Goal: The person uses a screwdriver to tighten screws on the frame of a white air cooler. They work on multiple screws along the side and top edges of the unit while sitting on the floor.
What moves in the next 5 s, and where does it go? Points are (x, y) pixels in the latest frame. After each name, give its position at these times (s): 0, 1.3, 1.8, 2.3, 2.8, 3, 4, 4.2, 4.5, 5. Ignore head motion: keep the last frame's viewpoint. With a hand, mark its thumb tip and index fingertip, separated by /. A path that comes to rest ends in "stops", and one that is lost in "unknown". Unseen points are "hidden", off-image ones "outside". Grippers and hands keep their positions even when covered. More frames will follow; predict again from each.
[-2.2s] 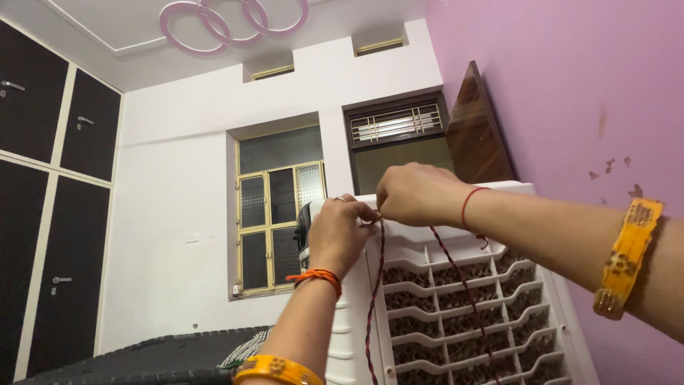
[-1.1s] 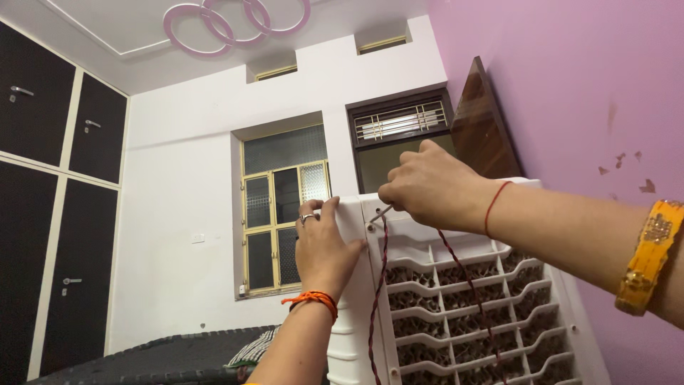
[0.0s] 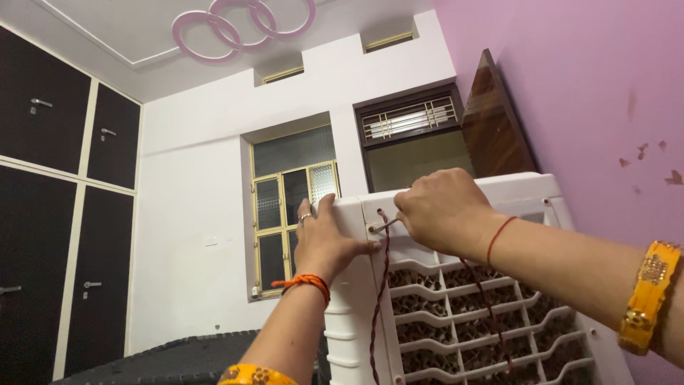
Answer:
black-handled screwdriver: (393, 221) (393, 222) (392, 219) (379, 215) (390, 219) (386, 220) (390, 235) (380, 236) (379, 242) (380, 250)
left hand: (382, 250)/(327, 193) (369, 253)/(337, 194) (373, 258)/(330, 190) (374, 267)/(333, 192) (363, 283)/(340, 193) (360, 281)/(337, 196) (377, 269)/(345, 189) (378, 269)/(343, 190) (379, 267)/(342, 189) (371, 270)/(345, 188)
right hand: (401, 218)/(415, 217) (402, 222)/(415, 219) (392, 218)/(407, 216) (379, 215)/(399, 205) (392, 217)/(410, 212) (390, 217)/(409, 210) (401, 238)/(412, 241) (398, 250)/(403, 248) (390, 257)/(392, 257) (389, 255)/(378, 263)

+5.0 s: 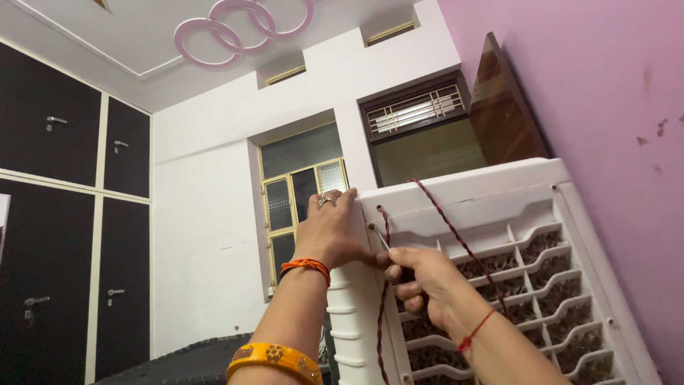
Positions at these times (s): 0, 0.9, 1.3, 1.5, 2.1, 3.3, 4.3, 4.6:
black-handled screwdriver: (388, 249) (393, 229) (396, 222) (398, 228) (391, 233) (385, 223) (369, 223) (372, 220)
left hand: (380, 269)/(349, 189) (394, 262)/(351, 189) (392, 254)/(345, 187) (391, 254)/(343, 191) (387, 256)/(342, 188) (365, 231)/(362, 227) (366, 228)/(362, 230) (363, 236)/(349, 225)
right hand: (397, 254)/(387, 262) (410, 230)/(411, 229) (410, 224)/(419, 226) (404, 231)/(413, 233) (401, 238)/(406, 251) (397, 224)/(409, 220) (377, 218)/(384, 216) (383, 212)/(382, 212)

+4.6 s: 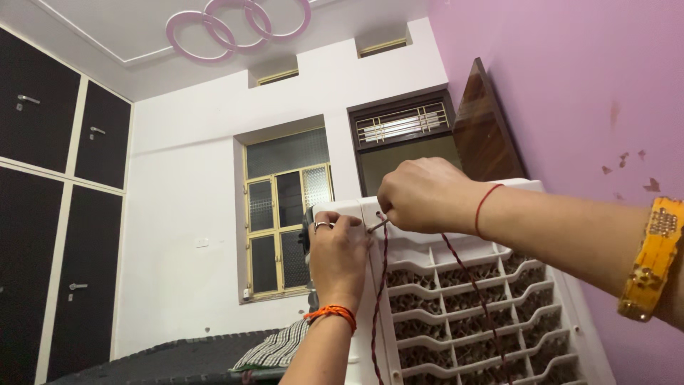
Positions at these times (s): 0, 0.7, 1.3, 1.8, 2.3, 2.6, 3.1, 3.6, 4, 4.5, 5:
black-handled screwdriver: (383, 222) (394, 221) (393, 227) (397, 237) (389, 248) (409, 246) (389, 245) (372, 258) (396, 237) (389, 230) (377, 235)
left hand: (370, 237)/(357, 226) (369, 242)/(315, 252) (367, 242)/(319, 249) (368, 244)/(302, 244) (365, 244)/(301, 243) (364, 245)/(296, 244) (372, 250)/(295, 245) (361, 270)/(295, 247) (372, 255)/(336, 231) (361, 245)/(305, 257) (363, 264)/(339, 244)
right hand: (395, 215)/(392, 215) (421, 218)/(408, 217) (416, 225)/(412, 226) (405, 240)/(411, 238) (396, 249)/(391, 266) (415, 251)/(421, 255) (396, 250)/(402, 257) (376, 263)/(368, 281) (402, 243)/(411, 251) (398, 231)/(403, 227) (381, 235)/(401, 245)

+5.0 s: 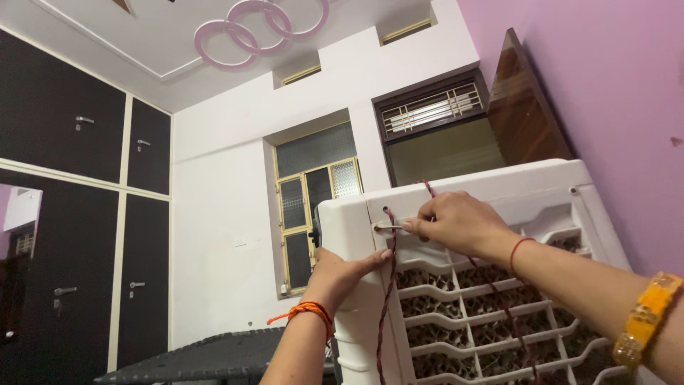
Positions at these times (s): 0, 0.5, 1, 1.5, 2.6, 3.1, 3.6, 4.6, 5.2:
black-handled screwdriver: (402, 227) (299, 196) (439, 218) (429, 220) (436, 193) (392, 211) (391, 216) (369, 220) (412, 203)
left hand: (389, 257)/(364, 238) (397, 265)/(352, 258) (409, 251)/(340, 201) (404, 248)/(357, 189) (407, 253)/(363, 181) (406, 255)/(367, 182) (409, 250)/(373, 180) (389, 242)/(343, 231) (394, 232)/(333, 239)
right hand: (406, 226)/(427, 236) (296, 201)/(328, 213) (451, 228)/(442, 214) (447, 230)/(437, 216) (428, 207)/(438, 216) (402, 217)/(407, 212) (412, 216)/(416, 205) (397, 214)/(393, 203) (421, 204)/(425, 196)

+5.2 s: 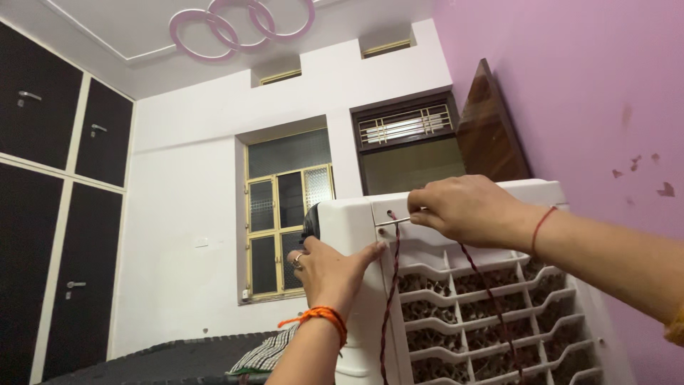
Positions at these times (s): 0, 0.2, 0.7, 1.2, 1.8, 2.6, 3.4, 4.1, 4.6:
black-handled screwdriver: (405, 219) (409, 219) (390, 235) (402, 231) (391, 244) (402, 223) (394, 228) (390, 235) (421, 208)
left hand: (383, 247)/(317, 249) (380, 243)/(311, 259) (383, 250)/(314, 249) (382, 249)/(309, 248) (385, 263)/(303, 245) (386, 267)/(314, 246) (381, 257)/(310, 250) (379, 271)/(298, 246) (368, 225)/(369, 226)
right hand: (415, 221)/(418, 212) (421, 224)/(417, 210) (407, 247)/(408, 236) (419, 239)/(418, 234) (402, 250)/(402, 266) (411, 225)/(425, 225) (403, 227)/(422, 232) (398, 231)/(409, 247) (431, 215)/(433, 205)

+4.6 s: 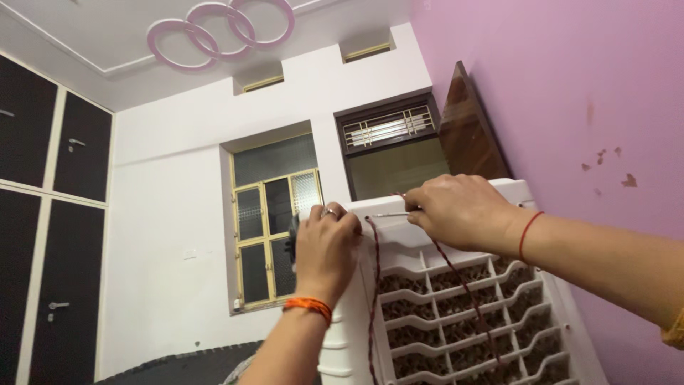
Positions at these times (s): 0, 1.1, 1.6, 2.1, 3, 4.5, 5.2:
black-handled screwdriver: (402, 215) (360, 178) (360, 183) (360, 181) (360, 182) (387, 240) (393, 243)
left hand: (353, 233)/(354, 234) (348, 246)/(335, 239) (350, 234)/(336, 244) (347, 231)/(343, 236) (348, 244)/(338, 236) (372, 264)/(307, 230) (375, 275)/(293, 250)
right hand: (411, 221)/(413, 212) (365, 181)/(371, 183) (364, 186)/(370, 188) (366, 186)/(372, 189) (363, 187)/(370, 191) (395, 237)/(391, 233) (394, 250)/(389, 242)

